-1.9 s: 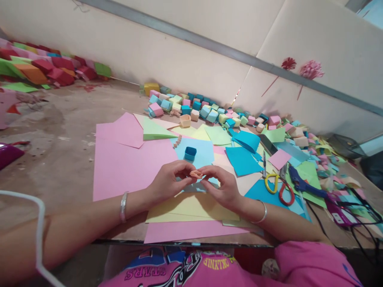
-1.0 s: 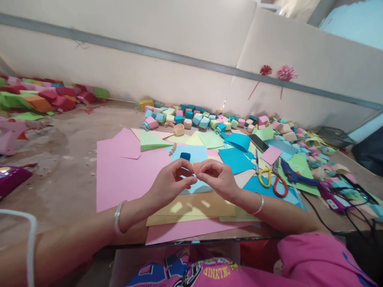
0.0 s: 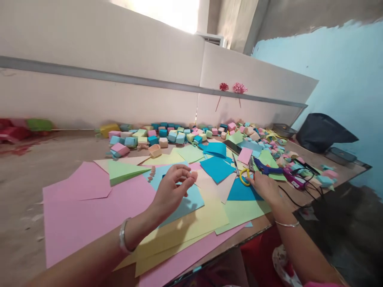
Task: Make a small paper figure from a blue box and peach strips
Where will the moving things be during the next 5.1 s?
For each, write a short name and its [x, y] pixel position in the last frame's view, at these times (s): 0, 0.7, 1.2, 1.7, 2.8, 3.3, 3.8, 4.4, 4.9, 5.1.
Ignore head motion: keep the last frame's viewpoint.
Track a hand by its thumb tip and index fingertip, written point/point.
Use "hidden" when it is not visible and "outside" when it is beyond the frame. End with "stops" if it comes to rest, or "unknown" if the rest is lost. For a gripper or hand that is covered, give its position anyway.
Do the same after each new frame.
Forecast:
peach paper strip: [193, 175] [191, 172] [191, 169] [185, 166] [183, 171] [184, 174] [187, 172] [190, 178] stops
scissors with red and yellow handles: [250, 171] [274, 183] [251, 188] [248, 189] [229, 195] [228, 196] [225, 198] [224, 201] stops
left hand: [198, 177]/[194, 183] [193, 174]/[189, 179] [197, 179]/[195, 169] [191, 172]/[190, 171] [185, 168]/[185, 170] [187, 172]/[186, 173] [190, 175]/[189, 177] [193, 180]/[193, 180] stops
right hand: [248, 178]/[255, 179] [276, 196]/[266, 187] [250, 210]/[238, 182] [247, 210]/[236, 186] [226, 212]/[221, 186] [222, 211]/[217, 185] [217, 209]/[216, 183] [214, 213]/[215, 185] [218, 209]/[214, 186] [219, 209]/[214, 187]

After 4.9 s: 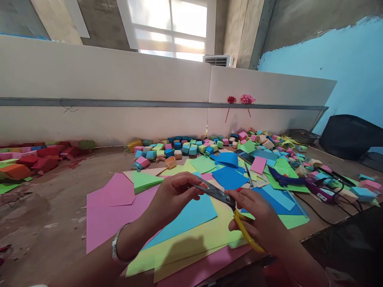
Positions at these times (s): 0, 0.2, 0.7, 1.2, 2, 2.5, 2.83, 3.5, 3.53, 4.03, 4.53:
peach paper strip: [202, 187] [202, 186] [202, 187] [203, 188] [205, 189] [208, 192] [206, 185] [204, 181] [205, 182] [214, 191] [209, 196]
scissors with red and yellow handles: [235, 210] [235, 209] [236, 210] [236, 210] [236, 212] [241, 214] [273, 196] [281, 199] stops
left hand: [205, 188]/[206, 189] [204, 188]/[206, 189] [207, 190]/[209, 191] [207, 191]/[210, 191] [208, 193]/[210, 193] [210, 193]/[210, 197] [209, 189]/[207, 189] [206, 184]/[204, 178] [206, 185]/[204, 179] [214, 197]/[212, 190] [212, 196]/[205, 189]
right hand: [231, 218]/[225, 194] [232, 218]/[225, 195] [234, 220]/[226, 194] [237, 221]/[228, 196] [233, 223]/[227, 195] [237, 222]/[232, 197] [274, 204]/[274, 189] [209, 188]/[207, 186] [206, 187]/[206, 188] [215, 189]/[217, 192] [210, 196]/[213, 201]

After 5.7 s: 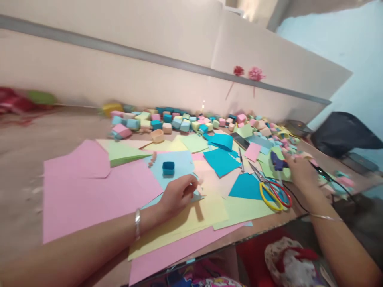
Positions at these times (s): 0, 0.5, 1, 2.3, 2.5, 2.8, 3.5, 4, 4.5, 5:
peach paper strip: [199, 181] [186, 165] [186, 162] [189, 167] [188, 166] [187, 163] [187, 162] [192, 163] [206, 178] [205, 182]
blue hot glue gun: [278, 163] [268, 135] [227, 166] [216, 177] [215, 176] [214, 176] [217, 174] [224, 161] [222, 165] [221, 165]
left hand: [188, 192]/[194, 191] [179, 170]/[182, 168] [179, 170]/[182, 170] [176, 167]/[186, 169] [177, 166]/[186, 168] [177, 164]/[185, 167] [178, 164]/[185, 166] [185, 167]/[183, 168] [200, 182]/[199, 184] [198, 183]/[202, 186]
right hand: [292, 160]/[285, 155] [254, 149]/[255, 142] [220, 180]/[219, 172] [209, 185]/[214, 186] [209, 185]/[214, 186] [208, 184]/[214, 185] [209, 182]/[215, 184] [209, 176]/[213, 169] [205, 183]/[211, 172] [205, 183]/[211, 171]

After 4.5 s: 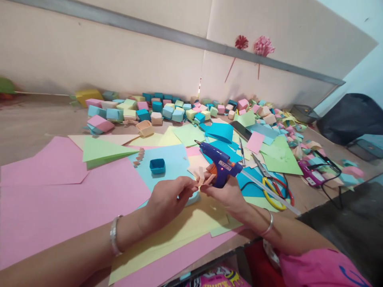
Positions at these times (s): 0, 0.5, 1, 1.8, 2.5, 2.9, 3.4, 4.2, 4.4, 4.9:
peach paper strip: [201, 179] [199, 184] [193, 179] [198, 180] [200, 182] [187, 173] [181, 166] [182, 168] stops
blue hot glue gun: [220, 162] [219, 163] [217, 164] [216, 162] [213, 166] [219, 161] [216, 172] stops
left hand: [194, 186]/[193, 187] [192, 186]/[196, 188] [193, 186]/[191, 188] [191, 186]/[193, 187] [192, 187]/[198, 183] [187, 175]/[186, 176] [179, 169]/[179, 170] [178, 171]/[180, 174] stops
right hand: [200, 186]/[207, 171] [200, 187]/[207, 171] [202, 182]/[206, 171] [204, 179]/[205, 171] [199, 187]/[202, 174] [210, 175]/[211, 171] [211, 183]/[219, 180] stops

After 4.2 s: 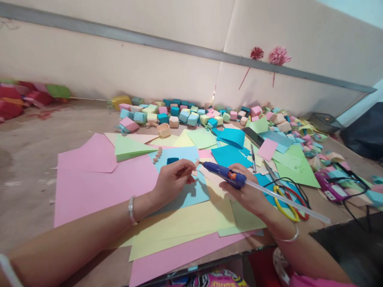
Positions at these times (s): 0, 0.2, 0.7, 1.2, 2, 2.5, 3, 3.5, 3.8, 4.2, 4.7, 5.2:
peach paper strip: [196, 167] [198, 169] [196, 168] [198, 167] [211, 186] [209, 187] [209, 186] [205, 179] [203, 178] [199, 172] [202, 175] [205, 172]
blue hot glue gun: [226, 174] [226, 173] [226, 174] [233, 165] [230, 167] [226, 169] [224, 169] [220, 177] [230, 160] [308, 145] [301, 168] [301, 168]
left hand: [192, 170]/[193, 172] [194, 171]/[196, 176] [193, 170]/[194, 174] [193, 171]/[195, 173] [207, 191]/[206, 183] [207, 186]/[206, 190] [209, 187]/[206, 189] [204, 181]/[201, 183] [206, 181]/[201, 179] [203, 186]/[200, 188] [204, 182]/[200, 170] [199, 184]/[197, 169]
right hand: [221, 182]/[228, 180] [221, 182]/[228, 180] [221, 182]/[228, 181] [224, 177]/[227, 178] [210, 187]/[214, 185] [210, 192]/[214, 184] [211, 191]/[211, 185] [209, 200]/[207, 186] [216, 182]/[217, 168] [300, 156]/[302, 150] [302, 154]/[297, 155] [207, 174]/[211, 178]

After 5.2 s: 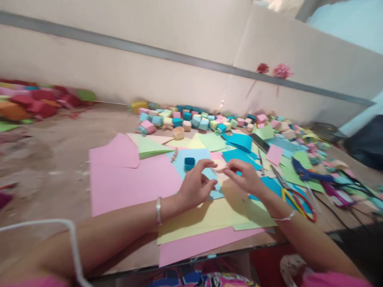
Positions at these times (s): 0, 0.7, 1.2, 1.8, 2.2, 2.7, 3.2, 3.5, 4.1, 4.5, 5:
peach paper strip: [219, 170] [230, 160] [221, 169] [218, 179] [219, 176] [219, 175] [219, 179] [220, 181] [219, 182] [218, 182] [216, 179]
left hand: [214, 180]/[213, 166] [219, 189]/[223, 193] [216, 175]/[211, 174] [216, 181]/[215, 184] [215, 177]/[214, 180] [213, 177]/[217, 178] [214, 180]/[216, 181] [218, 183]/[220, 183] [218, 184]/[220, 187] [217, 183]/[219, 186] [217, 181]/[217, 182]
right hand: [221, 171]/[223, 175] [233, 160]/[233, 164] [225, 171]/[224, 173] [221, 179]/[219, 181] [223, 175]/[222, 173] [222, 174]/[221, 171] [221, 178]/[220, 179] [223, 177]/[223, 181] [223, 181]/[224, 185] [222, 185]/[222, 190] [220, 187]/[213, 181]

